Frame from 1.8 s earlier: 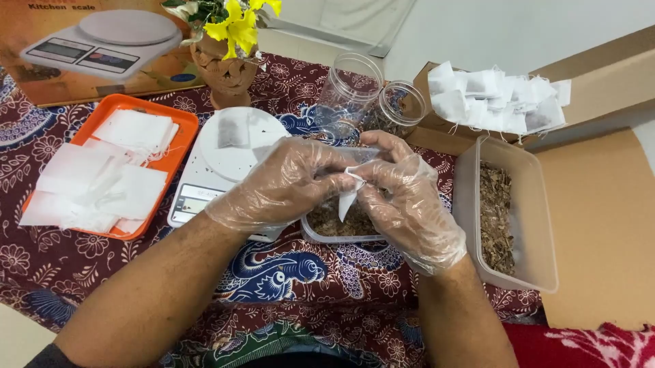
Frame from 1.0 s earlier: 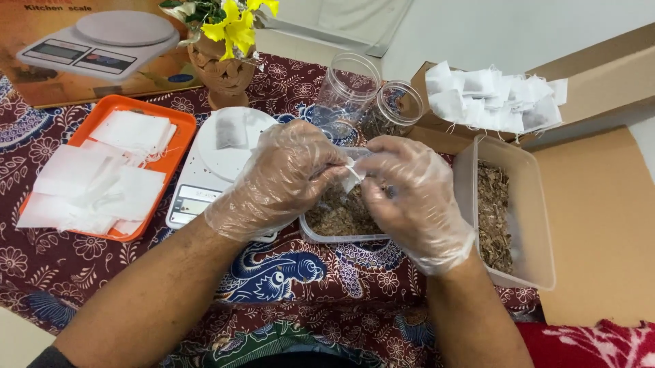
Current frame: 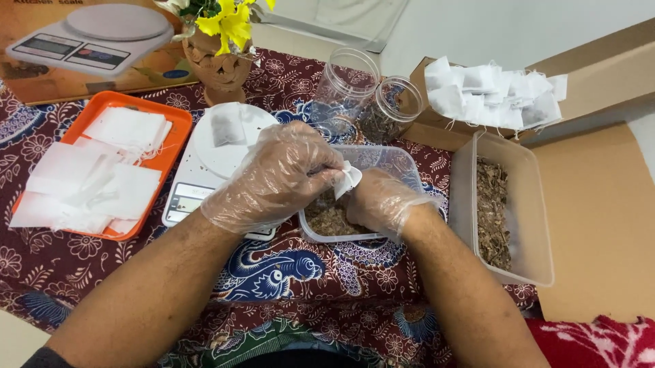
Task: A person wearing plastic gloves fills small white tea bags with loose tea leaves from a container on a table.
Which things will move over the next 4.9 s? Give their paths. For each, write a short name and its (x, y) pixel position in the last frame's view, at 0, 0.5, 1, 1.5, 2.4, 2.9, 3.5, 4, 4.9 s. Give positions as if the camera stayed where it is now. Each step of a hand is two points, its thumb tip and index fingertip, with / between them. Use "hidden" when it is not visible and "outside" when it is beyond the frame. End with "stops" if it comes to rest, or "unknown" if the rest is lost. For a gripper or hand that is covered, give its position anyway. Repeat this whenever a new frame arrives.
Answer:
left hand: (340, 163)/(346, 160) (342, 163)/(345, 163) (340, 162)/(340, 166) (340, 160)/(335, 170) (341, 164)/(334, 173) (342, 162)/(339, 167) (341, 163)/(339, 165) (340, 163)/(337, 165) (342, 159)/(339, 160)
right hand: (350, 215)/(353, 210) (374, 168)/(374, 166) (354, 165)/(356, 162) (375, 158)/(369, 158) (331, 210)/(344, 211) (348, 212)/(357, 215) (363, 166)/(362, 158) (345, 160)/(355, 149) (318, 221)/(344, 202)

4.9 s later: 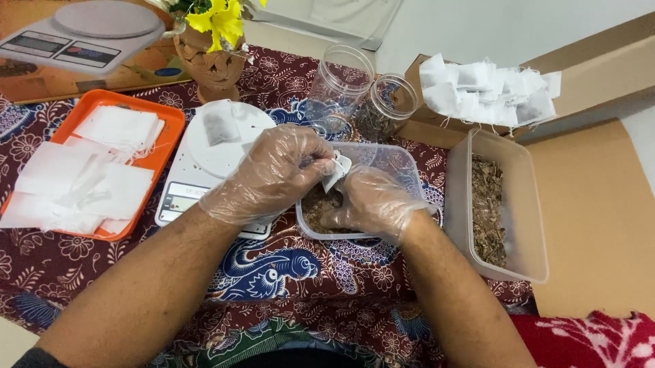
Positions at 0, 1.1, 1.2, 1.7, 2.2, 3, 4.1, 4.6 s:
white filled tea bag: (337, 172) (335, 171) (335, 173) (332, 177) (330, 174) (340, 173) (331, 155) hidden
left hand: (336, 157)/(333, 158) (332, 147)/(329, 161) (333, 146)/(329, 159) (334, 142)/(331, 148) (330, 155)/(328, 148) (330, 160)/(333, 169) (317, 138)/(322, 156) (231, 99)/(229, 107)
right hand: (312, 219)/(338, 200) (352, 167)/(351, 160) (345, 165)/(345, 157) (329, 159)/(338, 148) (323, 170)/(336, 163) (351, 176)/(334, 167) (356, 173)/(363, 143) (367, 194)/(371, 193)

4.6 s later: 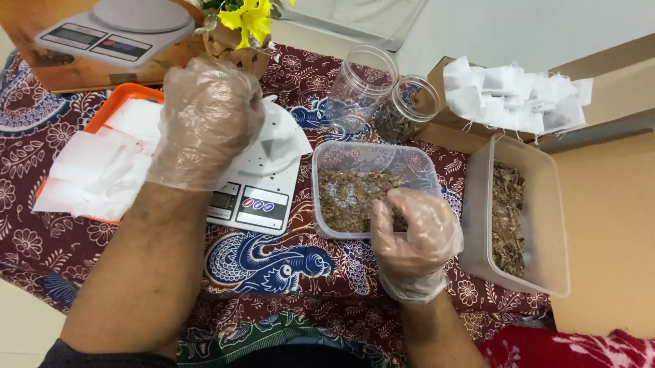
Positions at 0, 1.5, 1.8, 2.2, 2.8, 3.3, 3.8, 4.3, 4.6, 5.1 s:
white filled tea bag: hidden hidden hidden hidden (330, 115) (368, 118) (344, 139) (370, 144) (367, 147) (370, 151)
white filled tea bag: (242, 120) (242, 120) (242, 120) (242, 120) (242, 120) (242, 120) (242, 120) (235, 114) (255, 120) (300, 133)
white filled tea bag: (283, 142) (283, 142) (283, 142) (300, 144) (317, 141) (324, 143) (326, 140) (350, 142) (347, 145) (350, 148)
left hand: (255, 96)/(253, 104) (285, 110)/(267, 117) (291, 172)/(264, 145) (289, 150)/(277, 151) (317, 112)/(326, 130) (325, 122)/(337, 132) (319, 96)/(321, 126) (225, 104)/(210, 106) (243, 104)/(233, 106) (304, 110)/(298, 114)
right hand: (386, 197)/(390, 196) (380, 208)/(381, 211) (369, 210)/(377, 215) (371, 210)/(377, 212) (360, 141)/(372, 102) (389, 106)/(384, 117) (352, 121)/(358, 124) (370, 126)/(382, 123) (368, 131)/(380, 128) (370, 131)/(386, 129)

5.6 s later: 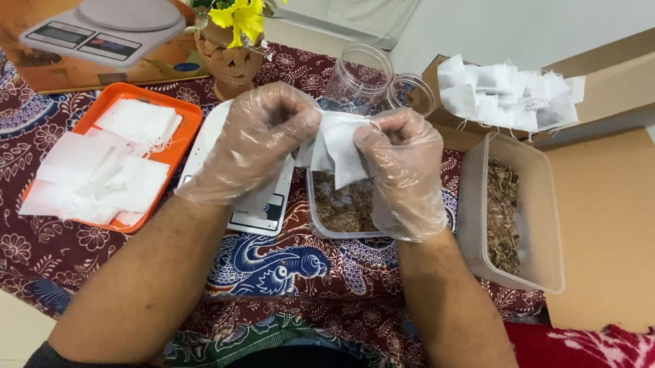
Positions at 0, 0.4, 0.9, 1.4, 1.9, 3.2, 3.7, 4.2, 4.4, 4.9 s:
white filled tea bag: (348, 149) (349, 144) (345, 149) (359, 158) (358, 142) (574, 99) (546, 110) hidden hidden hidden
white filled tea bag: (310, 145) (324, 150) (334, 156) (346, 171) (351, 149) (575, 99) (546, 110) hidden hidden hidden
white filled tea bag: (327, 146) (335, 148) (339, 155) (348, 170) (349, 148) (571, 100) (543, 112) hidden hidden hidden
left hand: (323, 112)/(318, 125) (336, 114)/(328, 124) (349, 132)/(341, 138) (343, 141)/(339, 150) (374, 186)/(361, 104) (360, 158)/(363, 115) (357, 154)/(359, 118) stops
right hand: (355, 129)/(368, 128) (361, 125)/(366, 124) (360, 127)/(362, 139) (347, 161)/(334, 155) (355, 129)/(360, 142) (559, 80)/(576, 82) (524, 103)/(540, 89) (521, 127)/(527, 102) (541, 135)/(541, 107) (549, 123)/(522, 110)

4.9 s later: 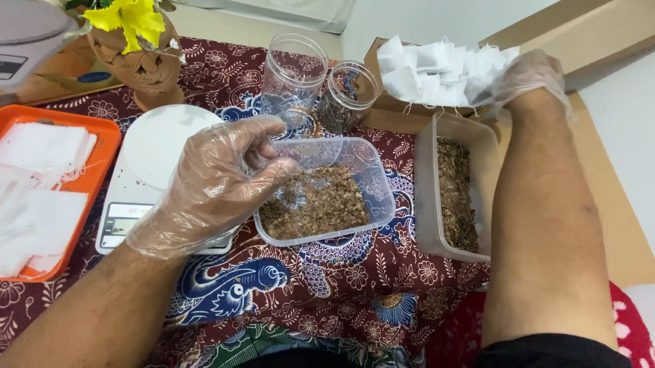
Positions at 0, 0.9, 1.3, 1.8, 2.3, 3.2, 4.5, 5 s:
left hand: (289, 160)/(283, 121) (282, 146)/(278, 130) (200, 150)/(198, 131) (98, 149)/(43, 172) (45, 148)/(31, 165) (42, 163)/(44, 171) (5, 132)/outside (89, 159)/(61, 172)
right hand: (487, 101)/(462, 90) (369, 182)/(383, 152) (312, 221)/(322, 208) (332, 236)/(340, 231) (326, 238)/(336, 232) (327, 234)/(335, 232) stops

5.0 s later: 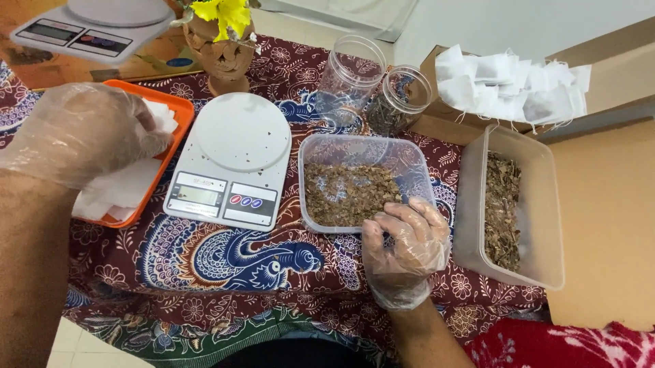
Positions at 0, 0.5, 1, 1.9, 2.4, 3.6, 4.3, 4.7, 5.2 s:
empty white tea bag: hidden hidden hidden (153, 118) (155, 122) (269, 151) (369, 157) (373, 158) (360, 138)
left hand: (171, 128)/(146, 137) (179, 129)/(137, 132) (161, 138)/(172, 127) (166, 122)/(160, 93) (150, 120)/(136, 109) (254, 132)/(255, 140) (357, 149)/(347, 167) (355, 155)/(347, 170) (352, 136)/(346, 160)
right hand: (373, 217)/(376, 220) (372, 217)/(376, 220) (371, 217)/(376, 221) (370, 217)/(377, 221) (370, 216)/(376, 221) (373, 223)/(395, 205) (364, 147)/(363, 142) (359, 151)/(361, 143) (356, 153)/(356, 149)

